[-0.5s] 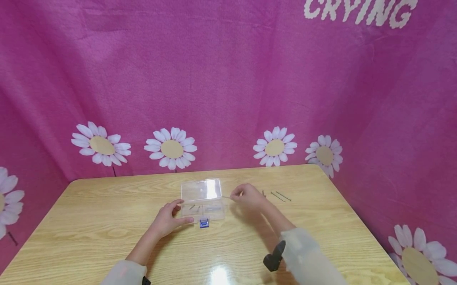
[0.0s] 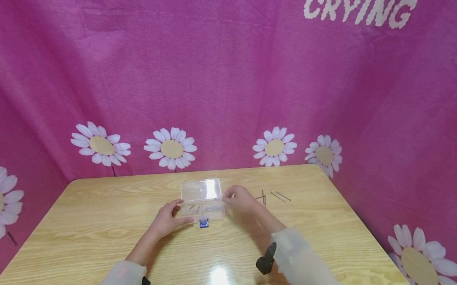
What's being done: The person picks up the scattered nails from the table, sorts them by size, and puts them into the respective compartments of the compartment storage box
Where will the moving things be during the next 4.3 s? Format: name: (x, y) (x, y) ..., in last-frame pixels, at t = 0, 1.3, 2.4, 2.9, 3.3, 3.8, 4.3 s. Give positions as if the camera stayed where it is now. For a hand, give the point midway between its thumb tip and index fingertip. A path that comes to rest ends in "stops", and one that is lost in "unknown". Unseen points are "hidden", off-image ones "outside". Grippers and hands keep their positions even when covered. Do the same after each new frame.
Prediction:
right hand: (227, 198) (219, 199) (257, 197) (267, 197) stops

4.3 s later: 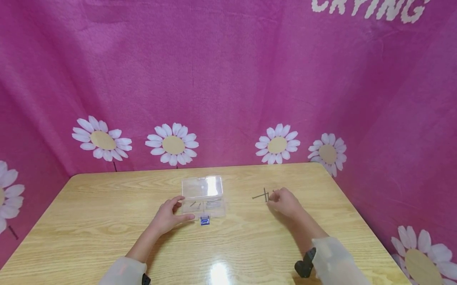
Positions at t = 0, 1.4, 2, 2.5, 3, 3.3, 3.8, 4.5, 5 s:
long metal nail: (268, 197) (275, 193) (260, 193) (252, 194) (241, 194) (237, 197) (231, 198) (221, 199) (215, 199)
right hand: (269, 199) (273, 197) (267, 197) (260, 198) (250, 196) (246, 197) (240, 198) (231, 198) (225, 198)

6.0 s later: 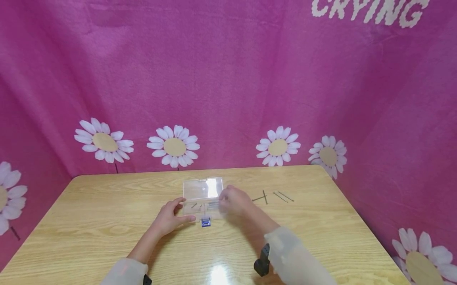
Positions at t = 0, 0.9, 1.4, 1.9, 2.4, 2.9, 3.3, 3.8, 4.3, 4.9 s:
long metal nail: (286, 196) (286, 196) (286, 196) (286, 196) (286, 196) (285, 195) (284, 195) (283, 197) (278, 194) (271, 193)
right hand: (223, 200) (243, 194) (261, 189) (275, 189) (284, 190) (286, 193) (286, 195) (286, 196) (280, 193) (275, 194)

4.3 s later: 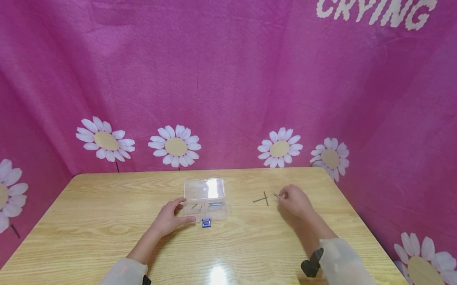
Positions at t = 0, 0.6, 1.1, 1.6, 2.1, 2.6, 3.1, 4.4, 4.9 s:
long metal nail: (280, 196) (273, 195) (268, 195) (260, 196) (253, 196) (249, 197) (243, 199) (214, 209) hidden
right hand: (282, 195) (276, 195) (270, 195) (263, 195) (257, 195) (254, 196) (248, 198) (224, 212) (221, 209)

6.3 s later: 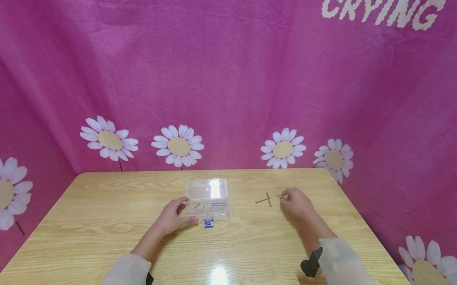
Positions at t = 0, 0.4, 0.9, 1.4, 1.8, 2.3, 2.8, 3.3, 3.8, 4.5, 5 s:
long metal nail: (283, 199) (283, 199) (281, 201) (273, 198) (265, 198) (247, 201) (225, 208) (215, 212) (219, 211) stops
right hand: (282, 195) (285, 197) (283, 200) (276, 198) (269, 197) (252, 200) (232, 208) (225, 212) (232, 204) (268, 197) (270, 199)

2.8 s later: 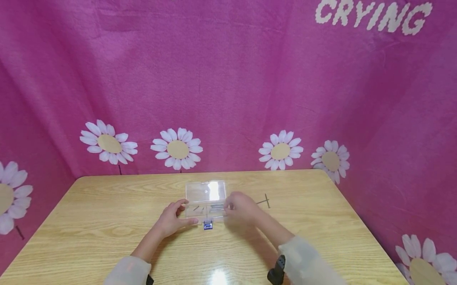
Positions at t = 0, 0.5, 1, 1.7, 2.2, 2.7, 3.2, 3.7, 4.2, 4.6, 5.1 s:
long metal nail: (224, 210) (214, 213) (218, 213) (218, 213) (218, 213) (218, 213) (218, 213) (218, 213) (218, 213) hidden hidden
long metal nail: (267, 200) (267, 200) (267, 200) (267, 199) (267, 198) (265, 199) (257, 197) (250, 199) (238, 201) (224, 207) (216, 212)
right hand: (231, 209) (224, 214) (231, 205) (266, 198) (269, 200) (270, 198) (263, 196) (255, 197) (246, 199) (232, 206) (223, 210)

